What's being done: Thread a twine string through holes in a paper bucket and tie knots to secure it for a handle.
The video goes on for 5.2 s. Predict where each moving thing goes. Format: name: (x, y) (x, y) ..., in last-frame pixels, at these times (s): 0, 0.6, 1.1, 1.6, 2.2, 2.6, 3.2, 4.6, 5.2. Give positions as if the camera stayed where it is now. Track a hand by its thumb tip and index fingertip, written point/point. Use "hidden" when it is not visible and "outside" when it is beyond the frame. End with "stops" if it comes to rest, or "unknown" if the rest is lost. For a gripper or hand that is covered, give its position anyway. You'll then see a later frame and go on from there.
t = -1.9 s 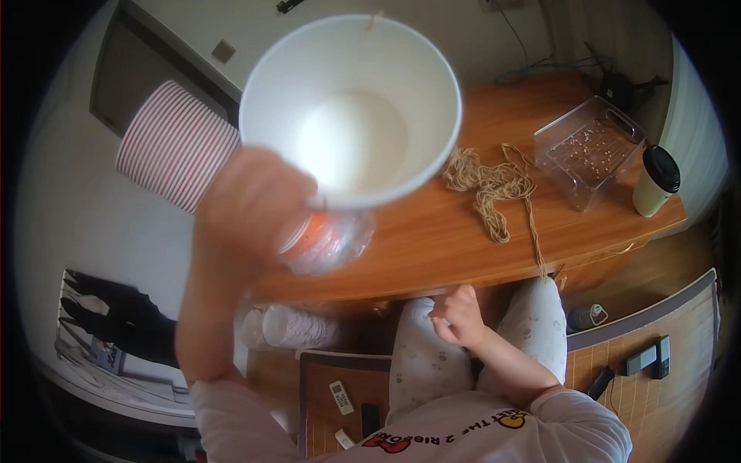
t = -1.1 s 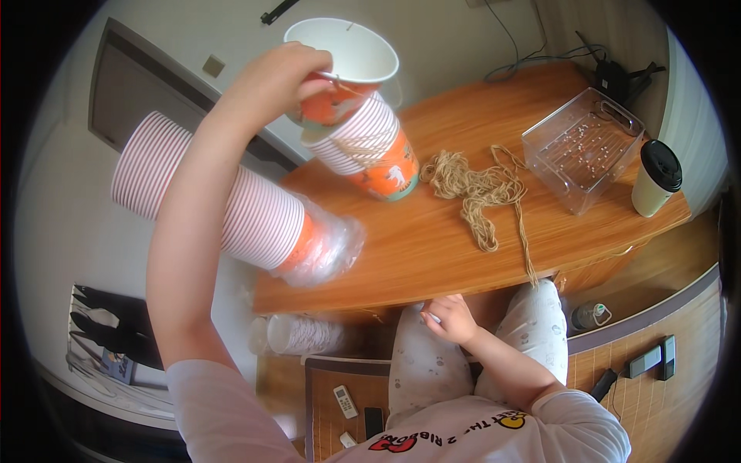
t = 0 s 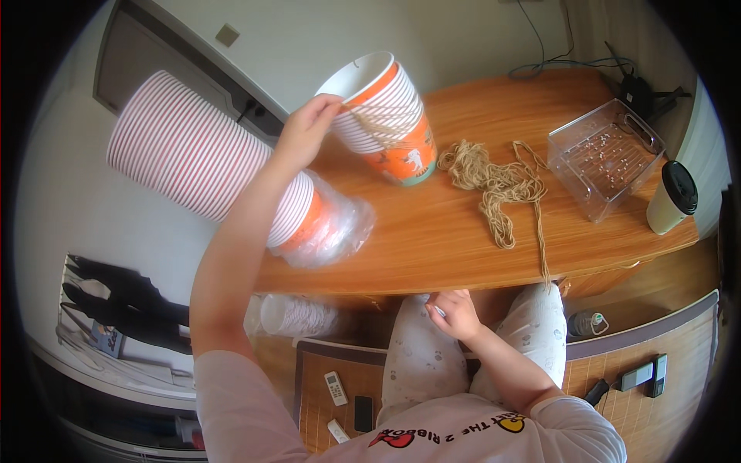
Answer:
orange paper bucket: hidden hidden hidden hidden hidden hidden (136, 123) (423, 310) (381, 327)
left hand: (333, 107)/(341, 104) (339, 109)/(347, 105) (352, 120)/(350, 100) (321, 91)/(316, 72) (375, 91)/(342, 75) (221, 50)/(192, 16) (129, 126)/(133, 133) (390, 342)/(397, 313) (364, 385)/(319, 278)
right hand: (430, 309)/(432, 308) (430, 309)/(432, 308) (430, 309)/(432, 308) (430, 308)/(433, 307) (428, 309)/(432, 308) (428, 308)/(432, 307) (438, 302)/(445, 303) (455, 369)/(540, 295) (461, 368)/(470, 292)

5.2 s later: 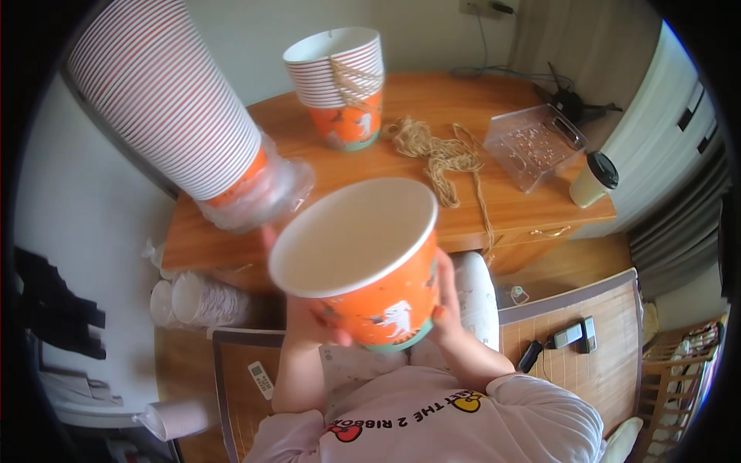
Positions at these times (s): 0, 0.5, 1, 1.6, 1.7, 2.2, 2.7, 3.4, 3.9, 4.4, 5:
orange paper bucket: (364, 264) (342, 210) (354, 191) (357, 190) stops
short piece of twine: hidden hidden hidden (460, 82) (474, 58) (474, 36) (493, 37) (404, 295) (392, 289) (394, 306) (395, 298)
left hand: (343, 342)/(267, 229) (333, 275)/(271, 200) (362, 261)/(272, 192) (358, 262)/(291, 181) (353, 262)/(293, 182) (357, 256)/(332, 200) (356, 248)/(332, 197) (392, 299)/(414, 283) (367, 280)/(390, 285) (373, 283)/(386, 297) (388, 291)/(394, 297)
right hand: (437, 312)/(425, 243) (466, 207)/(467, 199) (456, 169)/(458, 166) (467, 59)/(467, 49) (490, 24)/(488, 18) outside outside (417, 324)/(400, 311) (395, 331)/(396, 327) (399, 314)/(406, 301) (399, 306)/(425, 276)

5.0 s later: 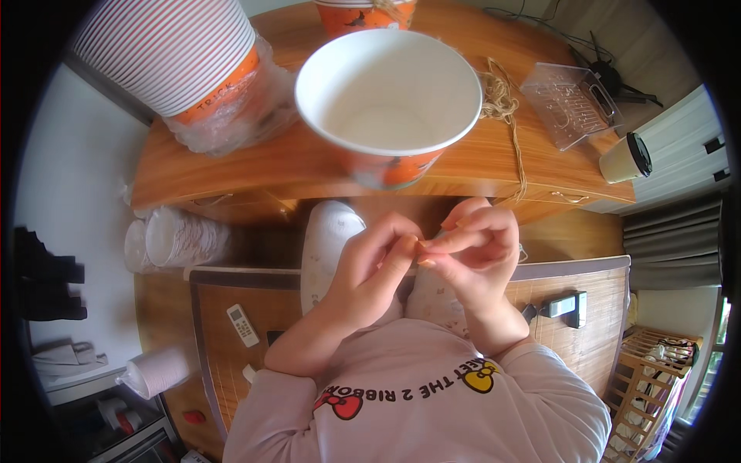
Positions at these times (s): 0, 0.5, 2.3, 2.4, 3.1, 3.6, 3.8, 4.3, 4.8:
short piece of twine: (419, 249) (414, 251) (388, 179) (393, 182) (404, 208) (420, 201) (405, 219) (395, 193) (393, 201)
left hand: (410, 239)/(415, 246) (409, 252)/(412, 255) (387, 201)/(374, 189) (385, 201)/(380, 191) (394, 203)/(402, 193) (388, 202)/(384, 198) (395, 207)/(387, 198) (388, 208)/(381, 194) (387, 219)/(390, 195)
right hand: (422, 260)/(461, 226) (425, 263)/(477, 186) (419, 214)/(410, 184) (415, 233)/(408, 222) (423, 250)/(407, 250) (456, 256)/(444, 258) (400, 277)/(402, 270) (402, 231)/(430, 217) (395, 233)/(425, 216)

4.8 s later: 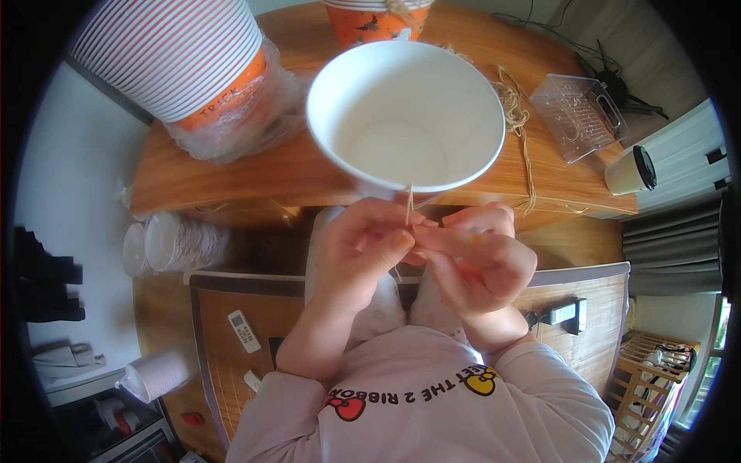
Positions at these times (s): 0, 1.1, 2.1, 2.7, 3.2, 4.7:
short piece of twine: (409, 220) (388, 206) (392, 237) (392, 226) (386, 228) (398, 208)
left hand: (402, 238)/(405, 213) (382, 220)/(372, 207) (370, 232)/(368, 215) (372, 227)/(368, 212) (377, 230)/(371, 217) (390, 226)/(390, 216)
right hand: (409, 251)/(442, 237) (392, 225)/(412, 205) (396, 226)/(398, 209) (398, 231)/(402, 205) (398, 228)/(411, 214) (407, 235)/(469, 236)

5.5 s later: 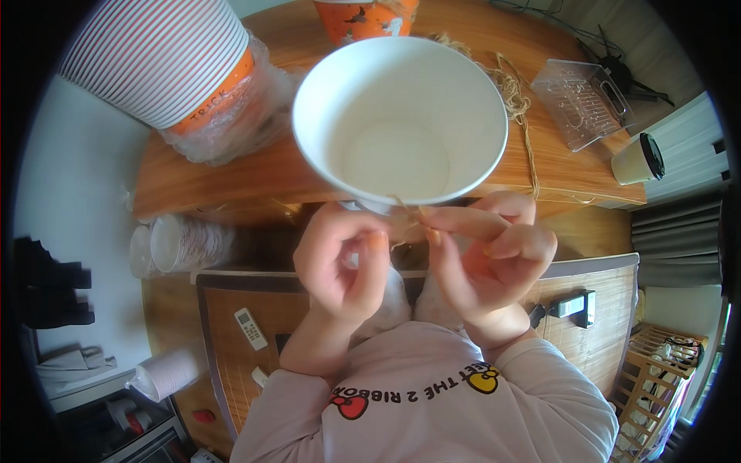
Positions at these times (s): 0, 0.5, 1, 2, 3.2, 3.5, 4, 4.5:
short piece of twine: (405, 216) (412, 214) (407, 214) (412, 211) (412, 194) (412, 201) (418, 219) (410, 214)
left hand: (385, 227)/(381, 220) (405, 229)/(402, 218) (401, 223)/(396, 213) (408, 216)/(408, 206) (412, 229)/(404, 230) (412, 235)/(413, 230) (406, 231)/(422, 223) (407, 222)/(415, 208)
right hand: (428, 226)/(486, 247) (418, 225)/(468, 219) (418, 224)/(462, 216) (417, 233)/(453, 225) (415, 212)/(459, 192) (426, 216)/(463, 198) (426, 253)/(425, 234) (420, 242)/(421, 232)

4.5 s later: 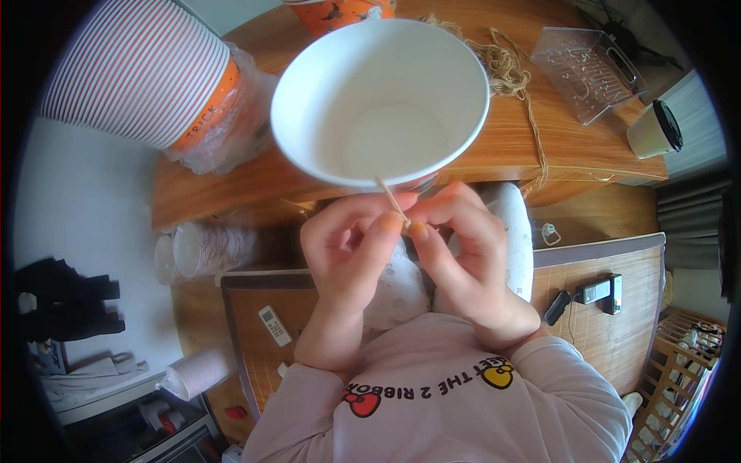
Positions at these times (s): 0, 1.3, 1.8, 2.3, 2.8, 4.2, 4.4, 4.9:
orange paper bucket: (380, 108) (379, 109) (378, 111) (384, 125) (474, 262) (452, 269) (448, 260) hidden
short piece of twine: (396, 206) (395, 234) (390, 244) (390, 277) (454, 365) (429, 365) (418, 367) hidden
left hand: (391, 215)/(399, 200) (377, 221)/(405, 214) (350, 207)/(401, 201) (428, 208)/(274, 162) (327, 313)/(387, 182) (361, 311)/(372, 205) (308, 262)/(365, 195) unknown
right hand: (411, 235)/(410, 224) (412, 280)/(410, 273) (405, 298)/(404, 292) (397, 332)/(397, 326) (560, 226)/(570, 187) (524, 207)/(515, 182) (562, 203)/(503, 167) (604, 144)/(578, 107)

